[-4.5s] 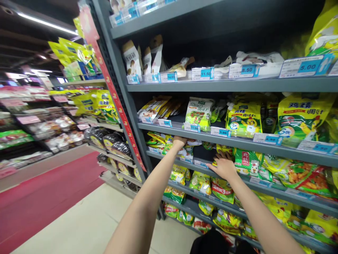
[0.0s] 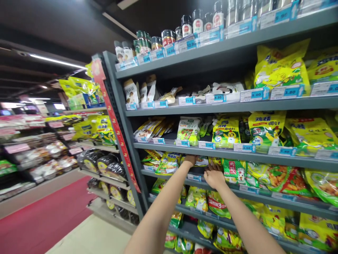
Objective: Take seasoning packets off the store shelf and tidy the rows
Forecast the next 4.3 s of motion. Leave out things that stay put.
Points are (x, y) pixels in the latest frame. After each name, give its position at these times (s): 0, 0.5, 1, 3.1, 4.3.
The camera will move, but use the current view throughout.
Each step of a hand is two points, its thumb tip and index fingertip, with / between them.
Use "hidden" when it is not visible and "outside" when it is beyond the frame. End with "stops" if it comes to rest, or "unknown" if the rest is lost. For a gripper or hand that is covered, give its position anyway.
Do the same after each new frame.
left hand: (200, 158)/(197, 155) (200, 166)/(199, 162) (195, 167)/(196, 161) unknown

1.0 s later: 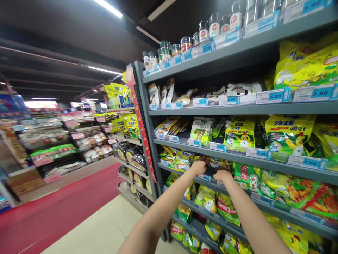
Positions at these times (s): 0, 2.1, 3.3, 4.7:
right hand: (215, 175)/(215, 169) (213, 170)/(214, 173) (212, 172)/(211, 169) (217, 173)/(214, 162)

